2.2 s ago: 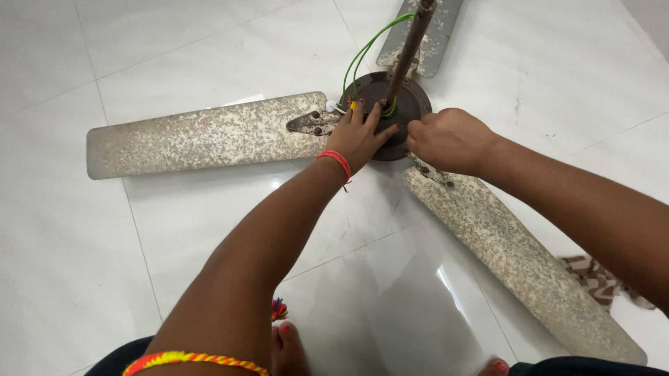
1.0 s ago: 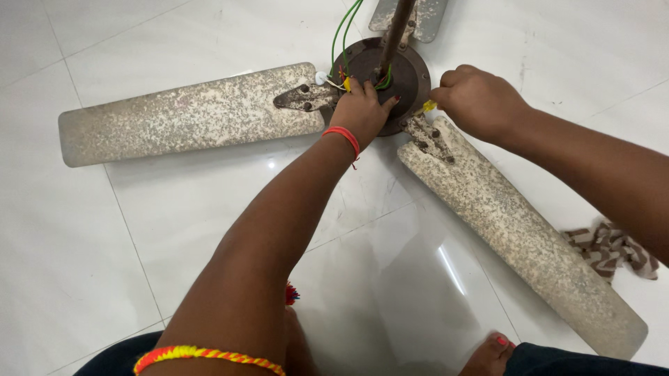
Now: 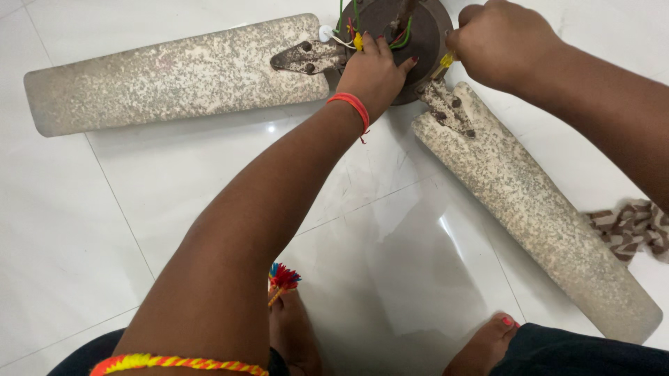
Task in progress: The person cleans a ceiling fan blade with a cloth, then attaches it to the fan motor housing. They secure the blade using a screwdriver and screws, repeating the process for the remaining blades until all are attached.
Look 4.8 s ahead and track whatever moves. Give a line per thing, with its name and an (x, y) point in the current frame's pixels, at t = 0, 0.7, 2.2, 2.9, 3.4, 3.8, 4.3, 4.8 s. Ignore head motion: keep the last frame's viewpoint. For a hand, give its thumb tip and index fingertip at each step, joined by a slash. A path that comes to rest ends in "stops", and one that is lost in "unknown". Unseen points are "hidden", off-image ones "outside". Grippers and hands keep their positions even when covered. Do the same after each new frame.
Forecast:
three-blade ceiling fan with brown motor: (395, 46) (387, 48) (403, 46) (400, 46) (407, 42) (410, 45) (403, 35) (394, 37)
yellow-handled screwdriver: (447, 61) hidden (459, 59) hidden hidden hidden (473, 54) hidden
left hand: (391, 70)/(413, 54) (396, 67)/(415, 50) (389, 66)/(414, 48) (392, 62)/(419, 40) stops
right hand: (473, 50)/(463, 47) (427, 68)/(445, 65) (481, 54)/(473, 47) (474, 49)/(482, 54) unknown

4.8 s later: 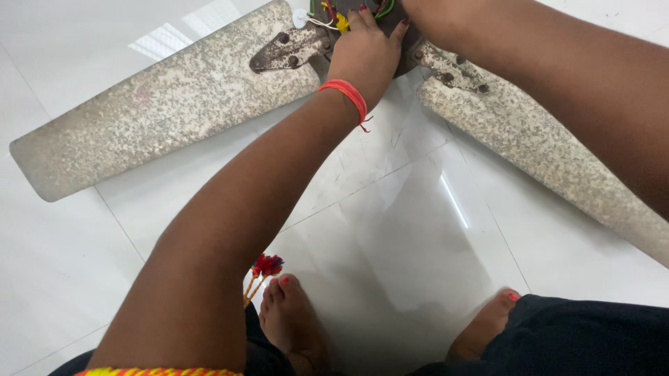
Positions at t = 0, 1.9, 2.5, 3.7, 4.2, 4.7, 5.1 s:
three-blade ceiling fan with brown motor: (374, 21) (386, 28) (379, 26) (381, 28) (397, 21) (400, 25) (386, 26)
yellow-handled screwdriver: hidden hidden hidden (447, 38) (451, 33) (456, 28) (459, 24)
left hand: (380, 44)/(401, 15) (377, 52)/(407, 22) (374, 54)/(401, 28) (374, 57)/(398, 31) (377, 48)/(409, 16) (386, 48)/(415, 16) (374, 53)/(399, 24)

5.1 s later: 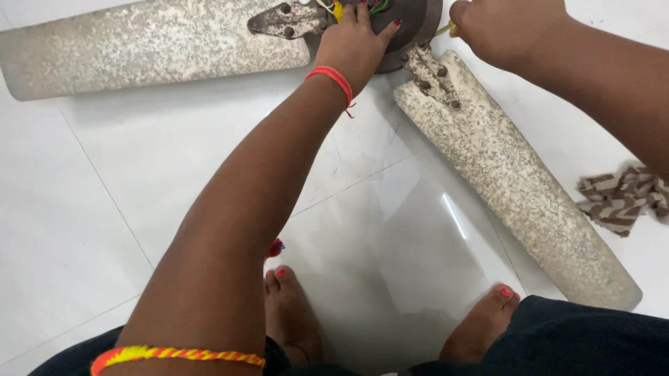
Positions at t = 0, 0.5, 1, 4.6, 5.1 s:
three-blade ceiling fan with brown motor: (383, 17) (390, 23) (392, 26) (403, 11) (400, 17)
yellow-handled screwdriver: (452, 27) (452, 28) (452, 30) (477, 15) (465, 20)
left hand: (367, 42)/(396, 18) (377, 36)/(400, 16) (375, 39)/(402, 12) (388, 30)/outside (390, 38)/(403, 12)

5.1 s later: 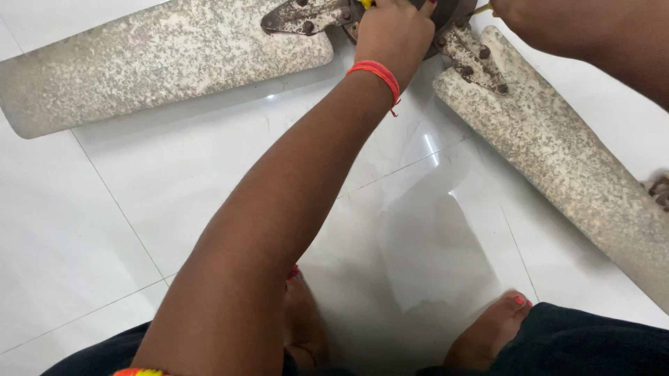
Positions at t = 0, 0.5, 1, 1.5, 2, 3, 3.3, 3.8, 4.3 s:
three-blade ceiling fan with brown motor: (413, 8) outside outside (408, 1) outside outside outside outside outside
yellow-handled screwdriver: (493, 10) (480, 14) (468, 18) (476, 9) hidden hidden hidden hidden hidden
left hand: (403, 32)/(416, 2) (407, 20)/outside (393, 18)/outside (400, 23)/outside (401, 23)/outside (387, 25)/outside (387, 25)/outside (382, 30)/outside (401, 17)/outside

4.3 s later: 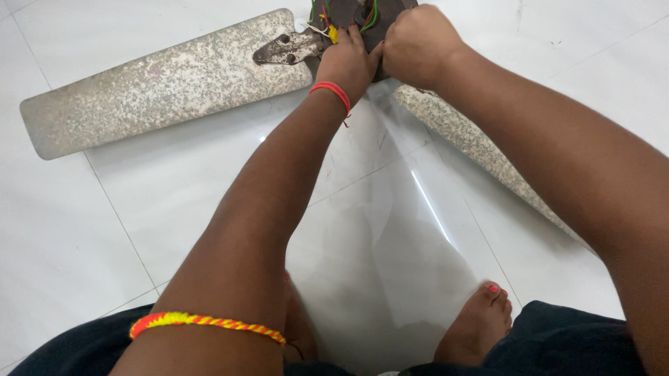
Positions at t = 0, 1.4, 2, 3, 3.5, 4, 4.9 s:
three-blade ceiling fan with brown motor: (366, 29) (361, 32) (358, 25) (383, 26) (371, 27) (376, 27) (377, 34)
yellow-handled screwdriver: hidden hidden (421, 96) (438, 76) (380, 50) hidden hidden
left hand: (372, 53)/(367, 29) (359, 59)/(377, 44) (364, 56)/(365, 53) (337, 35)/(339, 26) (340, 102)/(328, 37) (342, 107)/(317, 62) (338, 110)/(319, 87)
right hand: (401, 54)/(411, 57) (424, 59)/(426, 58) (429, 120)/(437, 96) (437, 83)/(453, 76) (390, 45)/(378, 39) (381, 49)/(367, 44) (366, 58)/(358, 58)

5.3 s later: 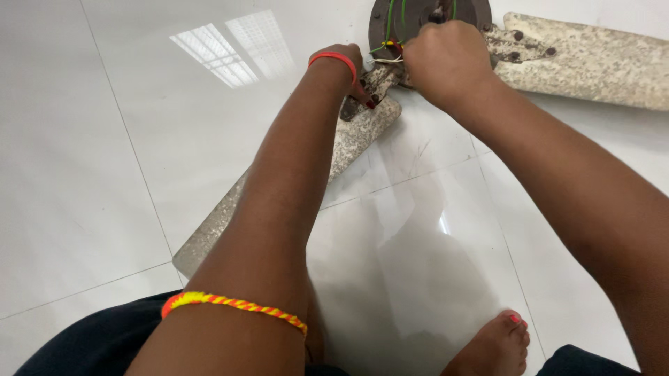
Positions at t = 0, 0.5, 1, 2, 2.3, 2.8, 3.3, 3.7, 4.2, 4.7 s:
three-blade ceiling fan with brown motor: (430, 33) (424, 32) (421, 32) (421, 28) (418, 31) (418, 25) (413, 21) (415, 19) (412, 28) (409, 26)
yellow-handled screwdriver: hidden hidden hidden (418, 57) (413, 45) (404, 25) (412, 8) outside (408, 52) (419, 59)
left hand: (370, 111)/(346, 75) (374, 110)/(351, 86) stops
right hand: (427, 63)/(427, 61) (418, 53)/(414, 51) (421, 56)/(418, 49) (426, 52)/(431, 53) (419, 63)/(419, 58) (411, 27)/(410, 17) (422, 5)/(425, 0) outside (412, 44)/(415, 38) (430, 46)/(432, 48)

